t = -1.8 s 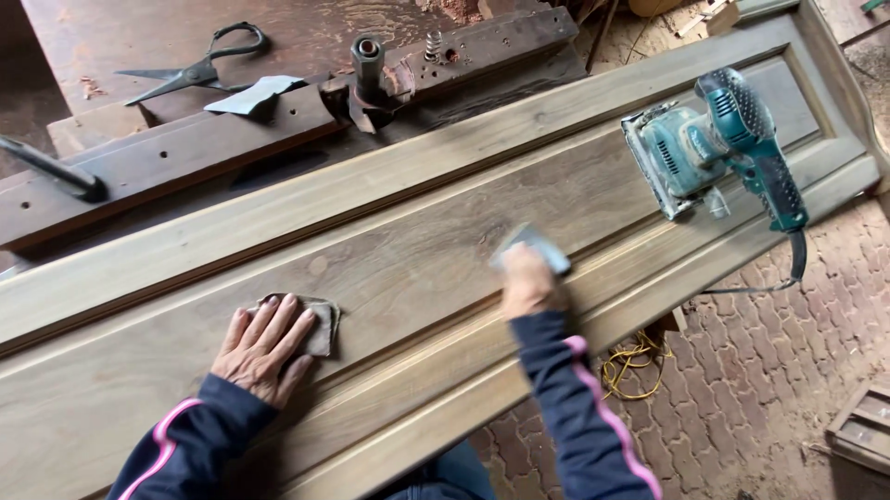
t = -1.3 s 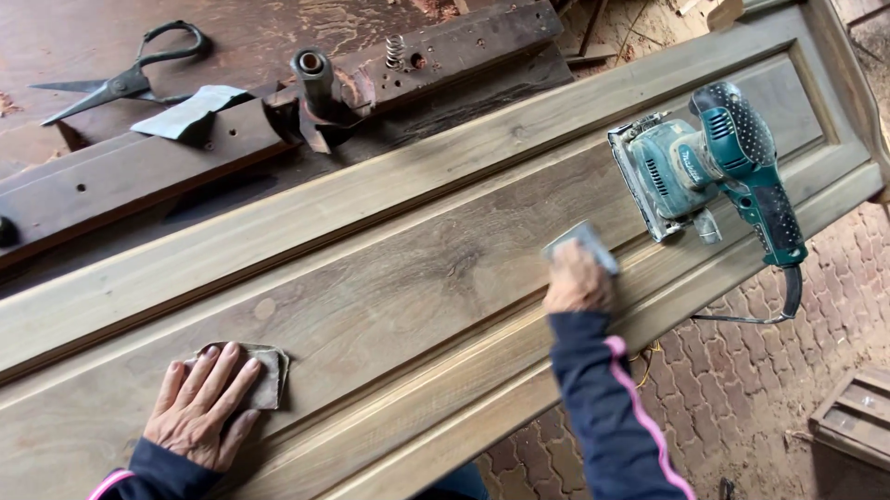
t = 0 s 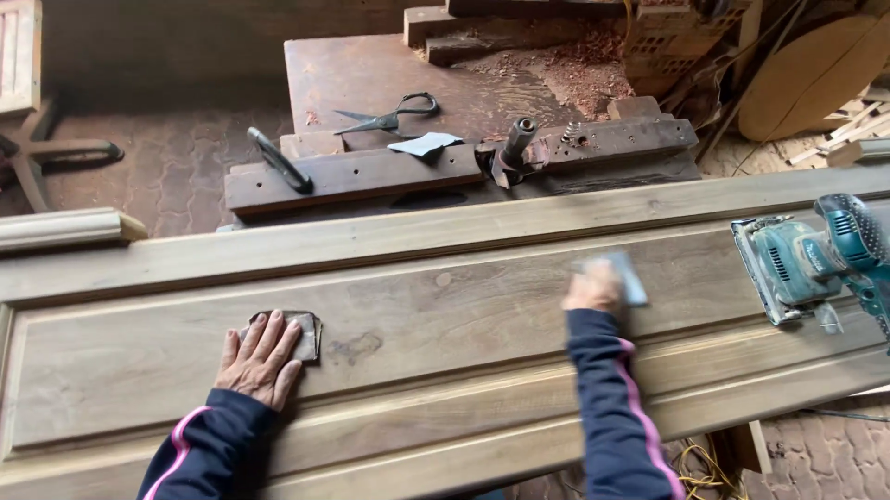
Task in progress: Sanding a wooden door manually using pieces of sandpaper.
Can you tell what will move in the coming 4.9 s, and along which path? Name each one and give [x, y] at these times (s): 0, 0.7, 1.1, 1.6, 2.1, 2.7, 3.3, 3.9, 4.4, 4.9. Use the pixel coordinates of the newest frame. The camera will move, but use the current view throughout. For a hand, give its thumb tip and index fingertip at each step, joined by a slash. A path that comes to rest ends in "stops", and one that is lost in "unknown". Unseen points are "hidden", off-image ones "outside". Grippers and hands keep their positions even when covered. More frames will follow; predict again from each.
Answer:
folded brown sandpaper: [288, 337] [295, 330] [296, 329] [296, 330] [296, 327] [296, 324] [300, 323] [308, 325] [245, 434] [255, 437]
light blue-grey sandpaper: [613, 279] [503, 261] [605, 258] [572, 258] [556, 255] [458, 274] [421, 349] [474, 371] [381, 382] [638, 320]
left hand: [299, 366]/[296, 325] [306, 356]/[301, 316] [306, 356]/[302, 316] [307, 355]/[303, 316] [307, 354]/[303, 315] [305, 352]/[302, 312] [306, 353]/[302, 313] [300, 344]/[310, 314] [253, 461]/[235, 420] [265, 462]/[245, 427]
right hand: [578, 276]/[586, 267] [473, 272]/[477, 253] [557, 267]/[562, 251] [550, 266]/[552, 258] [538, 276]/[534, 264] [449, 299]/[440, 279] [431, 371]/[412, 343] [486, 397]/[459, 375] [376, 415]/[357, 390] [628, 339]/[610, 335]

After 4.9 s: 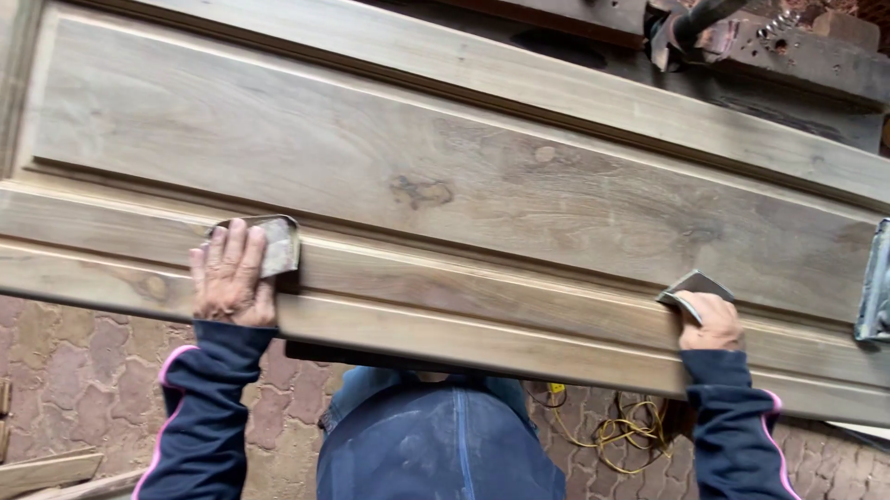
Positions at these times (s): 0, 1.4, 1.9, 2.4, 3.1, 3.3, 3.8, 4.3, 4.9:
folded brown sandpaper: [264, 246] hidden hidden hidden outside outside outside outside outside
light blue-grey sandpaper: [694, 293] [297, 257] outside outside outside outside outside outside outside
right hand: [670, 306]/[656, 295] [306, 287]/[269, 266] outside outside outside outside outside outside outside

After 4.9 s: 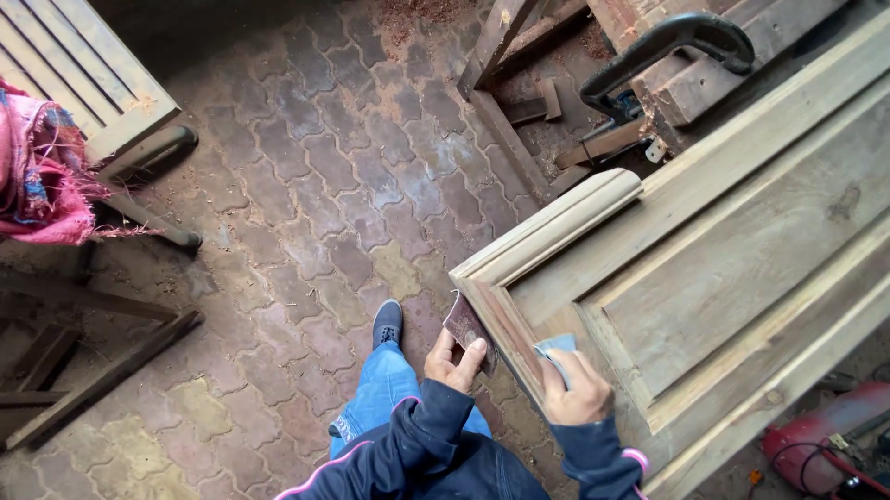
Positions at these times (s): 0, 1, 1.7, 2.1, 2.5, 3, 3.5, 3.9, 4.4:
folded brown sandpaper: [467, 328] [471, 336] [540, 327] [541, 317] [531, 302] [539, 321] [609, 436] [622, 380] [628, 378]
light blue-grey sandpaper: [558, 361] [532, 311] [606, 357] [657, 488] [648, 476] [639, 475] [684, 488] [703, 449] [715, 472]
left hand: [482, 342]/[473, 311] [480, 349]/[472, 323] [534, 336]/[550, 301] [536, 333]/[554, 300] [520, 323]/[549, 287] [526, 344]/[559, 307] [590, 456]/[636, 425] [625, 402]/[636, 365] [632, 387]/[633, 355]
right hand: [545, 358]/[550, 349] [537, 333]/[538, 315] [613, 381]/[598, 356] outside/[650, 479] [643, 499]/[634, 459] [627, 493]/[628, 461] outside/[686, 479] [726, 462]/[711, 437] [728, 477]/[723, 455]

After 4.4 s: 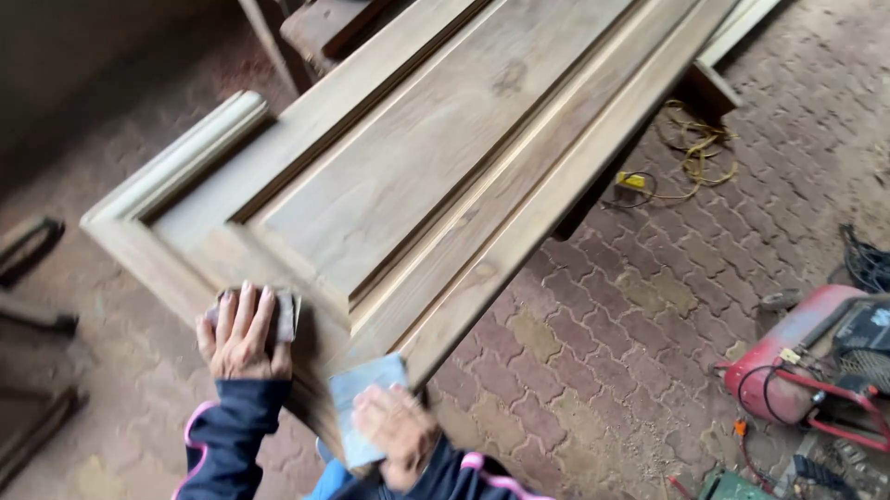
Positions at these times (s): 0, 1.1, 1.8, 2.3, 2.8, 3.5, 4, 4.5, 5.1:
folded brown sandpaper: [264, 315] [268, 315] [270, 308] [268, 313] [259, 330] [258, 328] [266, 333] [122, 336] outside
light blue-grey sandpaper: [370, 407] [520, 269] [440, 371] [449, 389] [489, 333] [421, 412] [392, 479] [285, 338] [116, 115]
left hand: [281, 327]/[265, 289] [284, 328]/[271, 290] [290, 318]/[277, 282] [291, 323]/[275, 289] [281, 343]/[269, 305] [280, 343]/[272, 308] [285, 350]/[274, 313] [130, 351]/[115, 315] outside
right hand: [397, 413]/[379, 385] [504, 279]/[519, 259] [434, 383]/[451, 352] [441, 394]/[445, 392] [466, 347]/[469, 342] [415, 423]/[420, 439] [395, 487]/[392, 485] unknown

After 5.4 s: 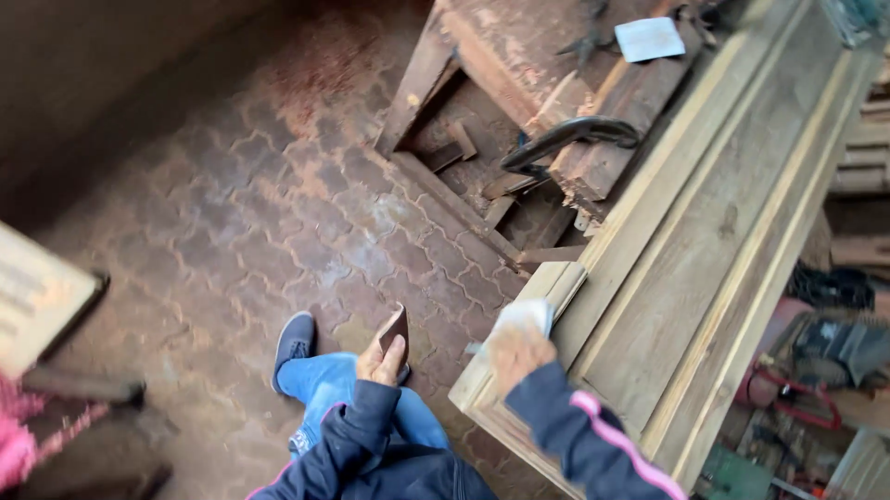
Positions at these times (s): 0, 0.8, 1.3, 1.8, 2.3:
folded brown sandpaper: [392, 333] [384, 307] [417, 302] [512, 398] [670, 422]
light blue-grey sandpaper: [521, 322] [501, 357] [574, 292] [678, 499] outside
left hand: [399, 341]/[397, 318] [387, 319]/[394, 303] [419, 312]/[425, 295] [514, 397]/[505, 370] [676, 420]/[664, 378]
right hand: [502, 349]/[500, 331] [464, 382]/[476, 377] [535, 317]/[538, 320] outside outside

